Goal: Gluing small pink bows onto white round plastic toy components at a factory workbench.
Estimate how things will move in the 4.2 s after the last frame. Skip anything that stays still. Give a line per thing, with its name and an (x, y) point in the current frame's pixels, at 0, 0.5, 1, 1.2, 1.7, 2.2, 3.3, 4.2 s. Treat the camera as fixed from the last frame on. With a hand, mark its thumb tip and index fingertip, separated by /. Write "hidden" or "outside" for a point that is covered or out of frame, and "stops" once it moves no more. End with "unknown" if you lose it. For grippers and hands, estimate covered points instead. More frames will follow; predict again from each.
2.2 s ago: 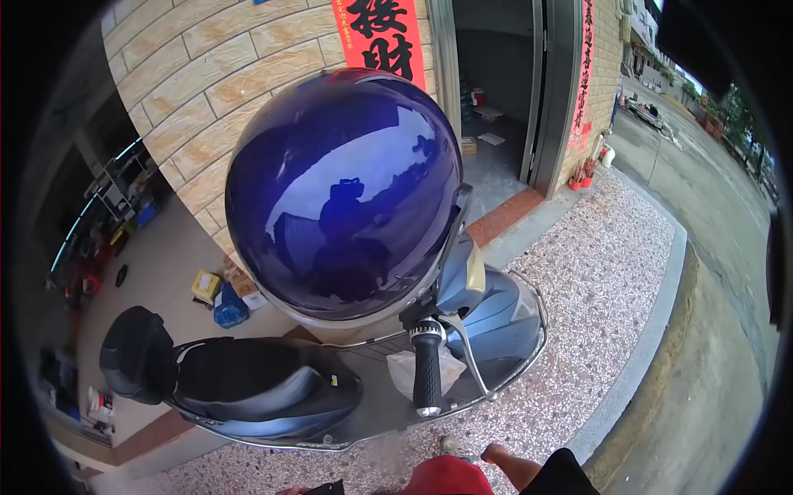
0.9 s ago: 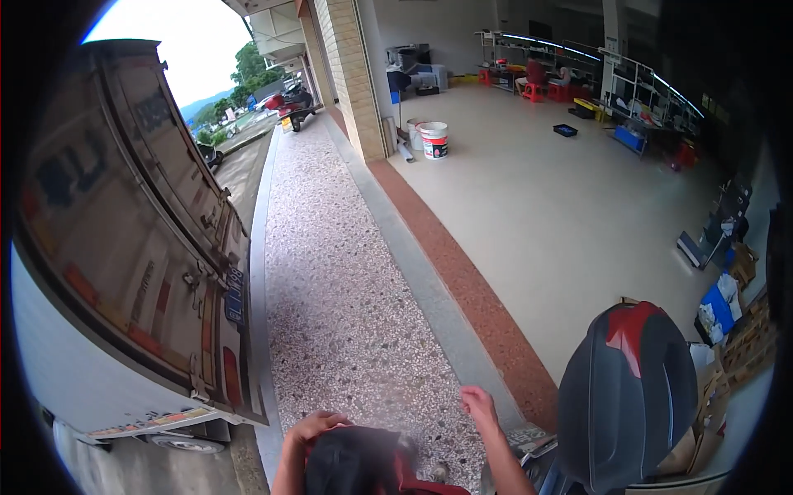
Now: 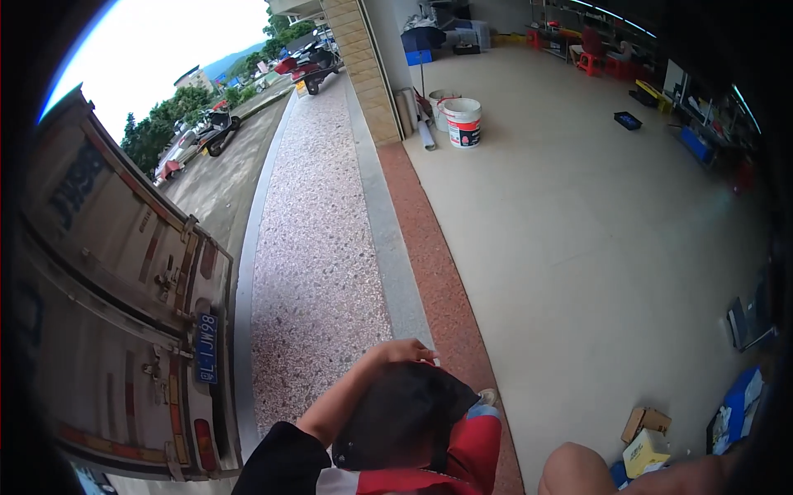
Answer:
black bag with strap: (403, 416) (536, 305) (643, 211) (655, 210) (684, 187) (698, 177) (736, 187) (752, 196)
left hand: (434, 356)/(428, 367) (575, 239)/(564, 254) (655, 196)/(648, 205) (665, 199)/(659, 206) (695, 177)/(689, 182) (701, 164)/(697, 169) (738, 184)/(736, 187) (755, 193)/(753, 195)

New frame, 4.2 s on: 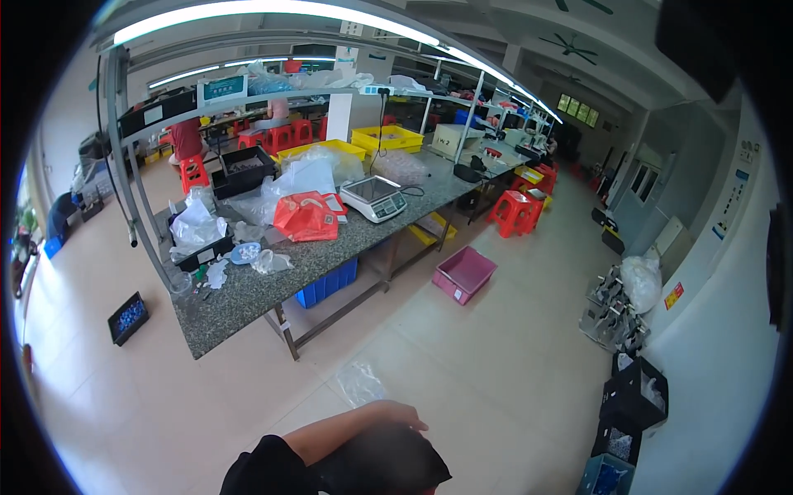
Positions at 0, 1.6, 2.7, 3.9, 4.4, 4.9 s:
black bag with strap: (384, 460) (565, 266) (575, 222) (578, 199) (572, 191) (564, 180)
left hand: (422, 427)/(410, 432) (566, 258)/(560, 265) (572, 215)/(570, 219) (576, 195)/(574, 198) (568, 186)/(566, 189) (560, 176)/(559, 179)
right hand: (452, 494)/(451, 492) (586, 336)/(585, 337) (618, 201)/(617, 200) unknown

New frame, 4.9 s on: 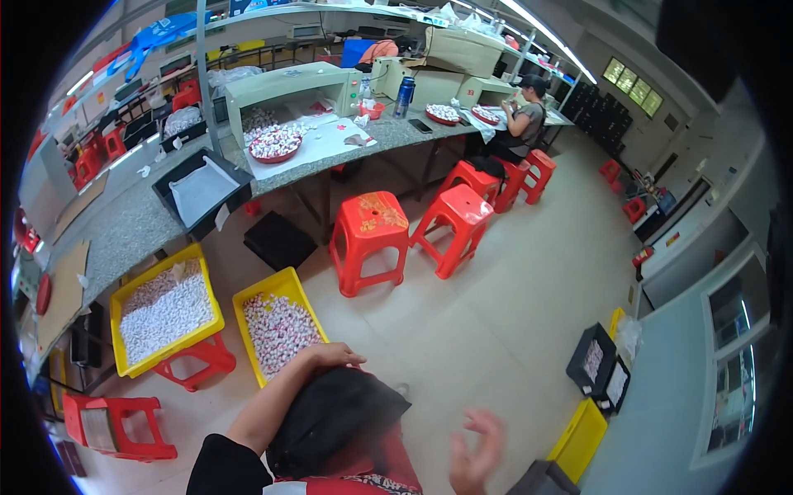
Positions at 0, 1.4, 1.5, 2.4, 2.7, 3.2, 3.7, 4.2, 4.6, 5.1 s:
black bag with strap: (335, 418) (459, 195) (461, 199) (462, 179) (446, 166) (446, 166) (446, 166) (446, 166) (446, 166) (443, 177)
left hand: (361, 361)/(354, 368) (342, 242)/(341, 252) (348, 249)/(346, 259) (319, 225)/(318, 232) (315, 218)/(314, 224) (314, 215)/(309, 215) (328, 217)/(323, 219) (342, 205)/(340, 205) (340, 212)/(336, 211) (344, 206)/(336, 211)
right hand: (453, 435)/(475, 414) (477, 223)/(475, 226) (477, 229)/(473, 231) (463, 208)/(469, 207) (419, 200)/(425, 202) (421, 223)/(425, 225) (426, 220)/(430, 219) (404, 211)/(404, 211) (406, 209)/(406, 211) (452, 184)/(453, 189)

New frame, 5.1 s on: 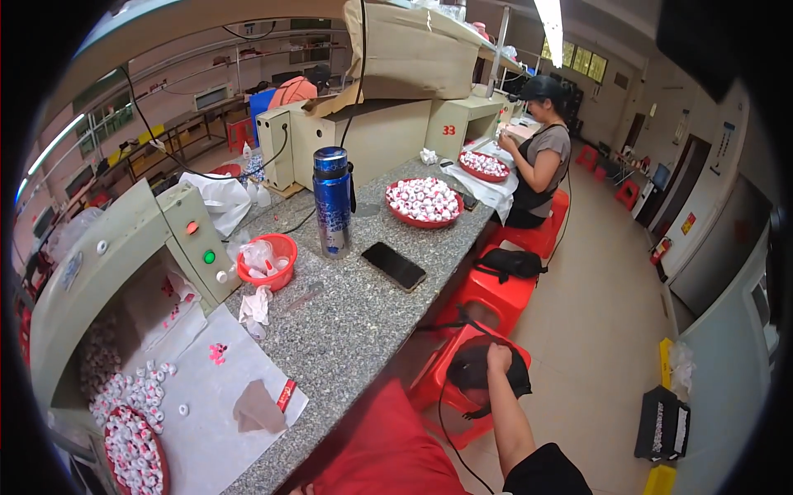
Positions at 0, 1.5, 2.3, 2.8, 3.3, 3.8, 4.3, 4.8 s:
brown wiping cloth: (258, 408) (267, 395) (314, 317) stops
small glue bottle: (254, 327) (254, 327) (253, 347) (245, 403) (243, 369) (243, 334) (237, 349) (234, 390)
white round toy component: (183, 410) (183, 410) (183, 410) (184, 414) (197, 391) (198, 379) (195, 394) (194, 394)
left hand: (316, 486)/(307, 490) (227, 391)/(221, 381) (225, 382)/(220, 378) (189, 424)/(187, 420) (202, 394)/(202, 379) (205, 383)/(203, 366) (212, 403)/(200, 389) (213, 403)/(197, 390)
right hand: (490, 343)/(493, 346) (272, 393)/(264, 388) (254, 359)/(253, 336) (245, 411)/(243, 397) (243, 362)/(250, 347) (234, 343)/(233, 324) (246, 354)/(237, 335) (241, 401)/(230, 383)

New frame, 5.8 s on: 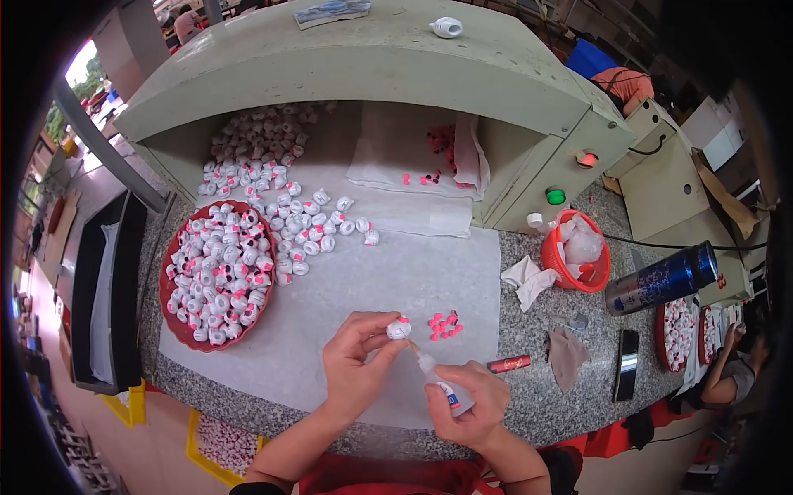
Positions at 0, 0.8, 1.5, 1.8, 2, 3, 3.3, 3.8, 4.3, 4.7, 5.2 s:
brown wiping cloth: (566, 356) (566, 356) (566, 356) (566, 356) (566, 356) (524, 369) (458, 417) (592, 322) stops
small glue bottle: (447, 389) (451, 387) (456, 388) (450, 389) (471, 368) (438, 425) (428, 437) (425, 451) (435, 494) stops
white round toy component: (399, 329) (399, 329) (404, 331) (403, 331) (392, 321) (372, 307) stops
thin metal cutter blade: (569, 321) (569, 321) (569, 321) (569, 321) (569, 321) (569, 321) (569, 321) (569, 321) (560, 300) (523, 366) (449, 459)
left hand: (399, 341)/(394, 316) (398, 343)/(396, 317) (401, 344)/(400, 318) (401, 343)/(400, 317) (395, 336)/(393, 310) (462, 389)/(474, 401) (453, 410)/(459, 418) (428, 416)/(447, 418) (441, 469)/(452, 471) (439, 459)/(450, 461) (439, 463)/(449, 465)
right hand: (432, 384)/(444, 369) (439, 383)/(449, 369) (438, 381)/(448, 367) (434, 382)/(442, 366) (457, 368)/(471, 341) (528, 372)/(532, 362) (475, 408)/(476, 403) (566, 349)/(570, 328) (569, 313)/(565, 300) (572, 372)/(573, 363) (462, 470)/(459, 457)

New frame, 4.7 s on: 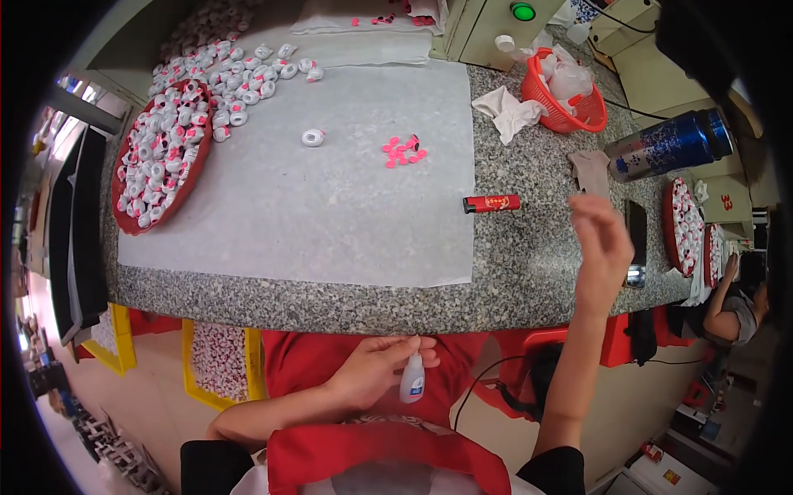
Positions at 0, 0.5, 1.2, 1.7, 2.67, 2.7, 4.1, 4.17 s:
small glue bottle: (413, 379) (415, 383) (412, 384) (413, 382) (414, 382) (413, 382) (437, 179) (424, 190)
thin metal cutter blade: (510, 213) (422, 334) (430, 306) (427, 321) (425, 326) (425, 326) (557, 245) (557, 245)
left hand: (413, 339)/(429, 343) (414, 345)/(428, 348) (415, 343)/(428, 348) (417, 346)/(428, 348) (419, 343)/(427, 346) (419, 343)/(427, 347) (474, 182)/(466, 166) (453, 189)/(453, 161)
right hand: (574, 215)/(573, 202) (443, 353)/(437, 332) (442, 328)/(437, 309) (442, 337)/(436, 325) (441, 351)/(440, 332) (441, 351)/(439, 331) (444, 206)/(451, 163) (444, 216)/(447, 180)

